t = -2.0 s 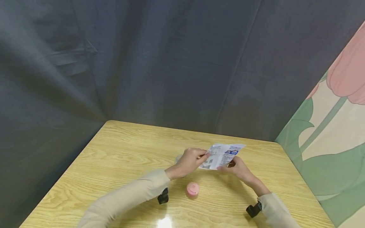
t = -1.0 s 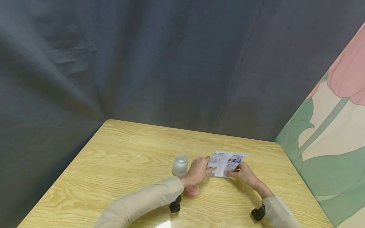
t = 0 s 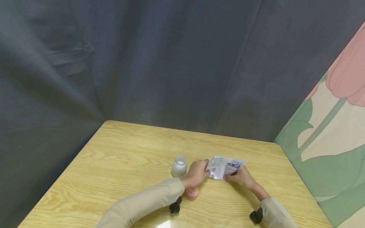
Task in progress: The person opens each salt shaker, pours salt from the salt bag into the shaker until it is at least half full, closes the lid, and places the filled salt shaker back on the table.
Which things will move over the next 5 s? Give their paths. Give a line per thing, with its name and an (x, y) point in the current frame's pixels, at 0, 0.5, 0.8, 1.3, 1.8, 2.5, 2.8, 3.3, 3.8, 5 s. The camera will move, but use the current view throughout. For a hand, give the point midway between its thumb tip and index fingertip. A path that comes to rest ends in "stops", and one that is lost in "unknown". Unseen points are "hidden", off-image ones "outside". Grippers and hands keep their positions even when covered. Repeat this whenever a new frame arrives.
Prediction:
pink salt shaker lid: (192, 191) (192, 191) (192, 191) (192, 191) (192, 191) (192, 191) (192, 191) (192, 191) (192, 190) (191, 168)
left hand: (214, 170) (214, 164) (213, 158) (214, 155) (208, 152) (196, 148) (192, 148) (190, 152) (188, 160) (188, 163)
right hand: (228, 172) (229, 170) (230, 169) (235, 164) (248, 163) (227, 173) (215, 177) (200, 183) (194, 191) (192, 171)

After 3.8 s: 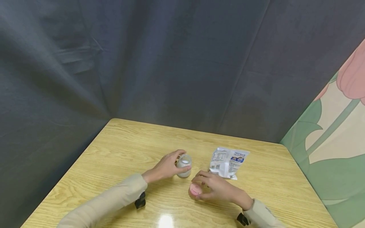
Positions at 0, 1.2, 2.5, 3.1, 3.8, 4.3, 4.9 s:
pink salt shaker lid: (196, 189) (195, 168) (187, 155) stops
right hand: (198, 191) (196, 170) (188, 155) (188, 156) (186, 157) (186, 157) (190, 157)

